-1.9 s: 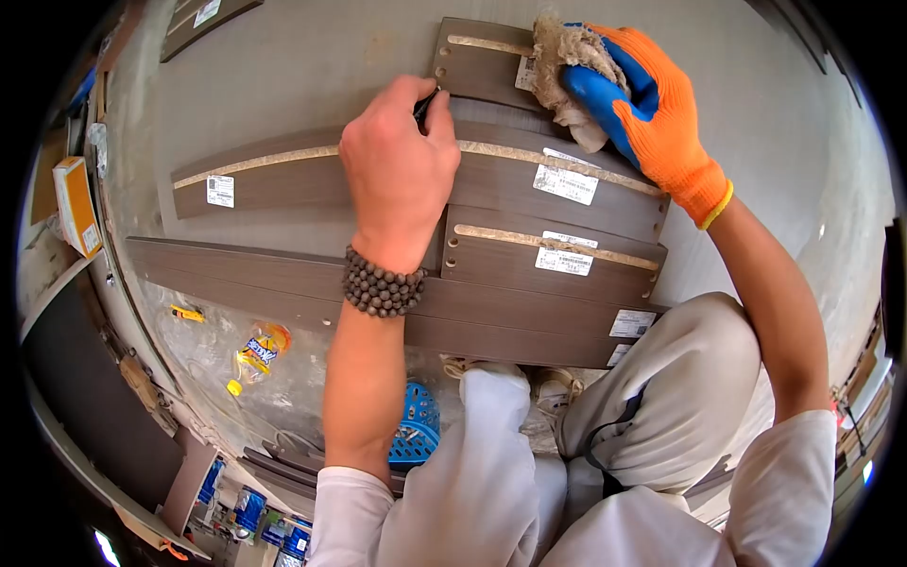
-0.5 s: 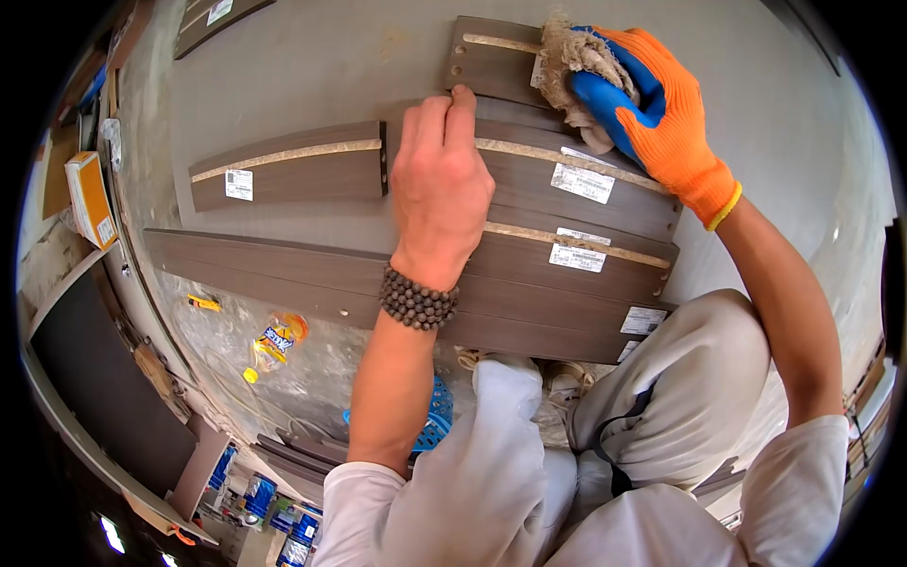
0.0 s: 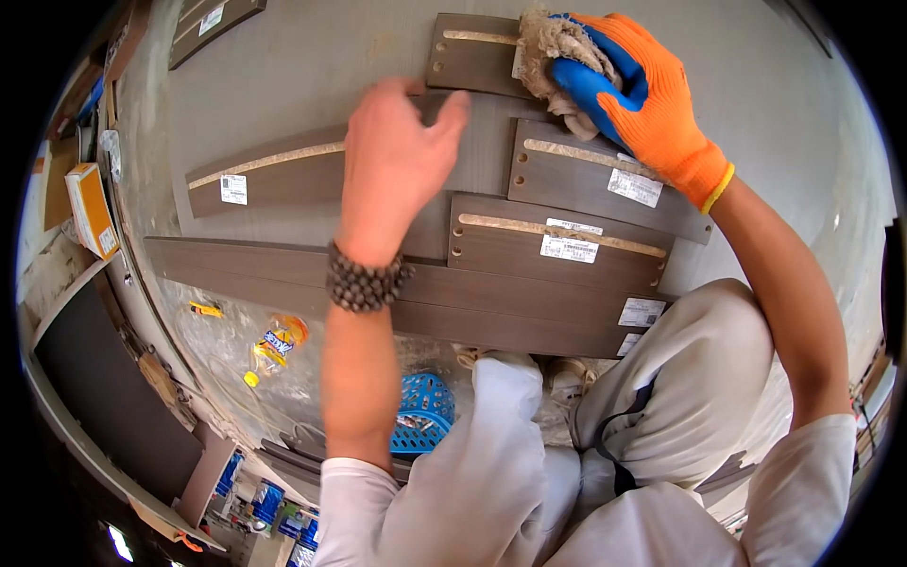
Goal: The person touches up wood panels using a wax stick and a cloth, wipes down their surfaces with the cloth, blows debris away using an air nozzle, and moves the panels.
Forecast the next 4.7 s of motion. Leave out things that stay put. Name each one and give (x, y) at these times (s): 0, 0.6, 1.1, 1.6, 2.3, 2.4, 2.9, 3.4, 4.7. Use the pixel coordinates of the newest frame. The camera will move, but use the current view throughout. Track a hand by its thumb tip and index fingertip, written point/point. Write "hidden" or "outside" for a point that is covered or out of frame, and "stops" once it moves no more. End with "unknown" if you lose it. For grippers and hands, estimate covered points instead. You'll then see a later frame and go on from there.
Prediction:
beige wiping cloth: (557, 68) (555, 70) (557, 79) (609, 96) (614, 181) (614, 180) stops
small dark wax stick: hidden (402, 74) (396, 105) (480, 120) (422, 150) (413, 155) (440, 137) (466, 121) hidden
left hand: (447, 84)/(400, 89) (427, 82)/(408, 87) (439, 101)/(426, 100) (524, 116)/(518, 115) (428, 133)/(433, 167) (453, 136)/(456, 152) (488, 107)/(489, 123) (509, 113)/(510, 108) (491, 144)/(514, 127)
right hand: (577, 93)/(575, 29) (587, 99)/(577, 28) (583, 93)/(576, 26) (628, 61)/(613, 20) (633, 212)/(622, 153) (631, 209)/(620, 150) stops

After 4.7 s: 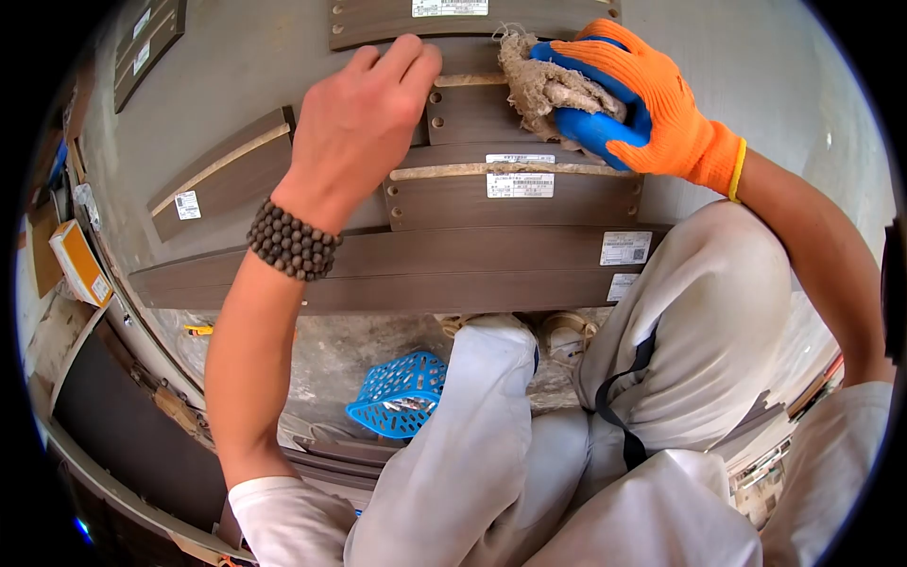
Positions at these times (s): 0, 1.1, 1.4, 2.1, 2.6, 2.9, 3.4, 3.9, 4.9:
small dark wax stick: hidden hidden hidden hidden (384, 76) (364, 89) hidden hidden (391, 60)
left hand: (403, 89)/(424, 65) (361, 89)/(400, 65) (400, 96)/(429, 61) (419, 105)/(456, 72) (430, 56)/(416, 71) (391, 75)/(397, 65) (409, 60)/(433, 36) (440, 67)/(464, 46) (370, 75)/(448, 52)

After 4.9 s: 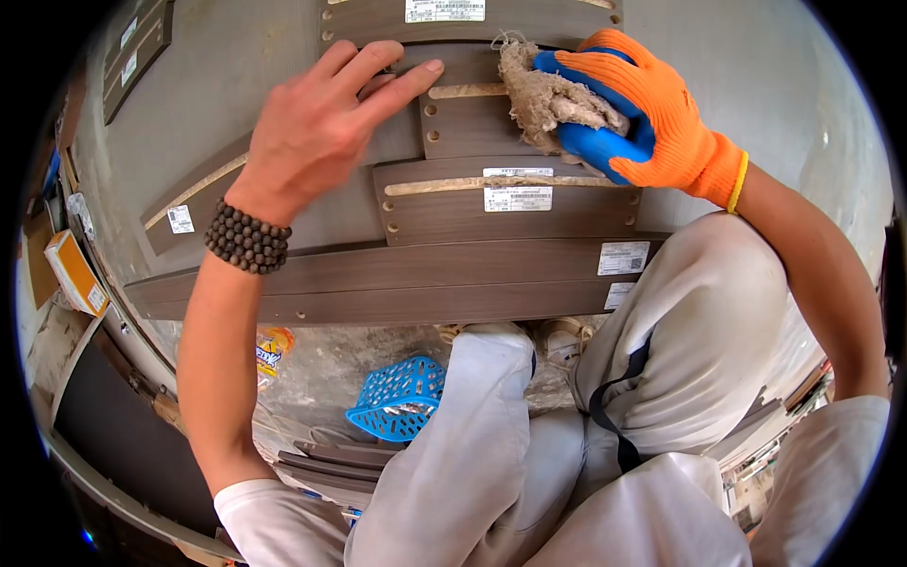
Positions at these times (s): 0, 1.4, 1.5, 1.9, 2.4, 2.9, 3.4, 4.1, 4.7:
beige wiping cloth: (546, 99) (469, 113) (504, 103) (710, 169) (664, 115) (634, 102) (606, 103) outside outside
short brown grooved wood panel: (465, 14) (465, 14) (465, 14) (465, 14) (475, 25) (508, 22) (503, 17) (184, 549) outside
short brown grooved wood panel: (527, 111) (527, 111) (527, 111) (527, 111) (527, 111) (506, 113) (505, 109) outside outside
short brown grooved wood panel: (509, 198) (509, 198) (509, 198) (509, 198) (509, 198) (511, 200) (509, 201) outside outside
left hand: (362, 88)/(442, 64) (409, 420)/(405, 414) (391, 424)/(385, 417) (301, 33)/outside (392, 60)/(377, 10) (419, 85)/(340, 51) (419, 102)/(341, 61) outside/(210, 549) outside
right hand: (594, 142)/(557, 60) (515, 125)/(462, 67) (541, 107)/(501, 44) (729, 186)/(716, 130) (676, 163)/(677, 80) (668, 74)/(631, 81) (635, 87)/(618, 60) unknown

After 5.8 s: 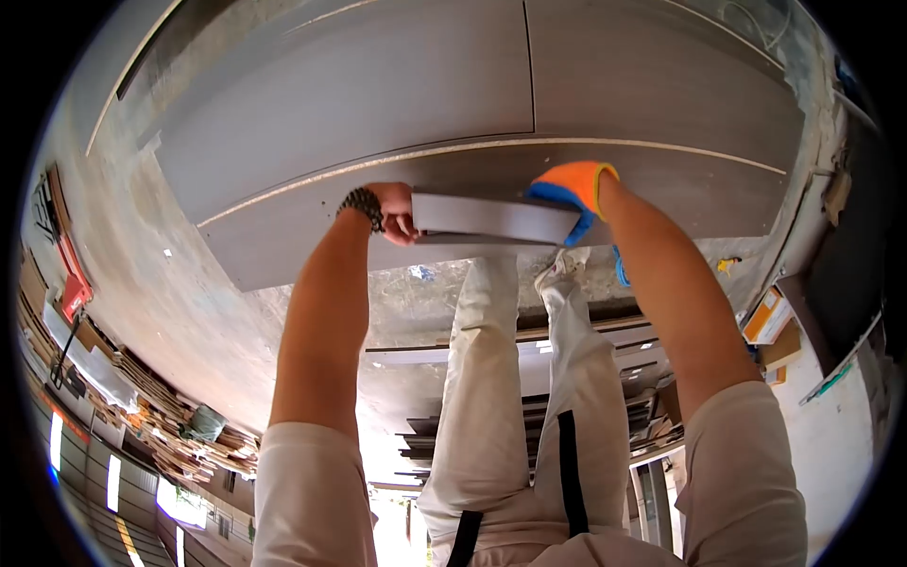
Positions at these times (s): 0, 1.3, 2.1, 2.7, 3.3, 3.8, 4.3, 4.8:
beige wiping cloth: hidden (570, 146) (571, 159) (556, 198) (560, 172) (540, 208) (565, 156) (485, 104)
short brown grooved wood panel: (493, 217) (518, 149) stops
short brown grooved wood panel: (489, 237) (484, 180) stops
short brown grooved wood panel: (489, 245) (472, 248) (486, 223) stops
left hand: (426, 222)/(422, 231) (459, 256)/(479, 233) (480, 241)/(521, 203) (504, 187)/(516, 158) (495, 175)/(507, 147) (497, 177)/(508, 149) (494, 180)/(506, 151) (473, 198)/(481, 176)
right hand: (538, 215)/(525, 206) (589, 163)/(588, 133) (592, 178)/(604, 153) (546, 224)/(564, 204) (550, 187)/(564, 173) (513, 228)/(523, 207) (555, 166)/(575, 162) (455, 135)/(455, 118)

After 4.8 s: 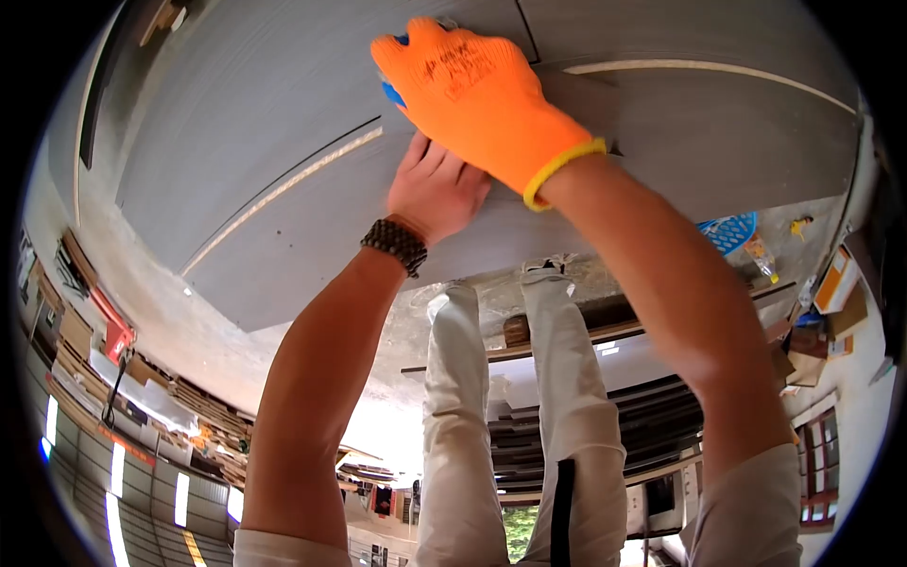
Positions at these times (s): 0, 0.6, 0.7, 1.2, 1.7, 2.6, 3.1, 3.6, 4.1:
beige wiping cloth: (442, 26) (354, 119) (360, 115) (404, 123) (573, 163) (591, 192) (472, 210) (570, 236) (494, 221)
left hand: (475, 179)/(479, 144) (542, 200)/(535, 170) (549, 202)/(543, 164) (549, 198)/(552, 154) (498, 271)/(527, 240) (462, 203)/(542, 159) (460, 190)/(530, 162) (456, 196)/(535, 158) (459, 202)/(536, 160)
right hand: (407, 86)/(400, 60) (372, 146)/(359, 121) (382, 139)/(366, 115) (435, 139)/(418, 120) (564, 188)/(583, 146) (553, 211)/(586, 202) (445, 247)/(453, 233) (552, 268)/(558, 254) (468, 258)/(483, 237)

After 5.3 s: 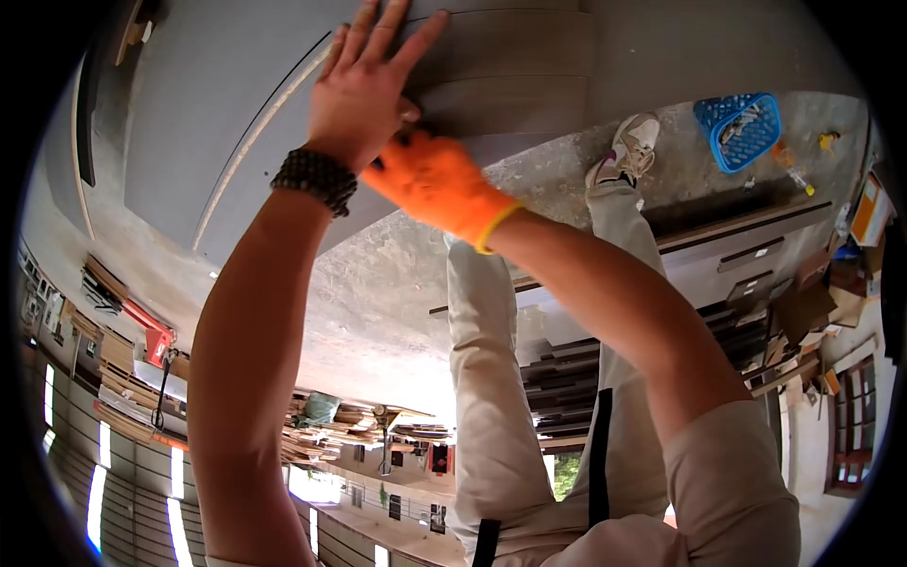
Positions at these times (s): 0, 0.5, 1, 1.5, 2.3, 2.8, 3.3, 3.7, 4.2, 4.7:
beige wiping cloth: (408, 129) (565, 118) (705, 211) (705, 215) (686, 216) (698, 216) (694, 193) (685, 223) (692, 237) (702, 202)
blue plastic basket of wax sticks: (738, 130) (738, 130) (738, 130) (738, 130) (738, 130) (738, 123) (730, 139) (702, 146) stops
left hand: (408, 108)/(444, 22) (404, 103)/(451, 13) (727, 137)/(730, 136) (734, 119)/(735, 124) (748, 127)/(758, 132) (745, 125)/(756, 128) (705, 178)/(713, 175) (707, 147)/(714, 147) (691, 160)/(701, 161) (693, 183)/(708, 176)
right hand: (395, 177)/(376, 160) (565, 147)/(575, 136) (701, 228)/(711, 206) (708, 218)/(714, 212) (697, 233)/(700, 212) (707, 227)/(709, 207) (702, 197)/(699, 185) (683, 220)/(691, 218) (696, 241)/(699, 231) (723, 209)/(725, 181)

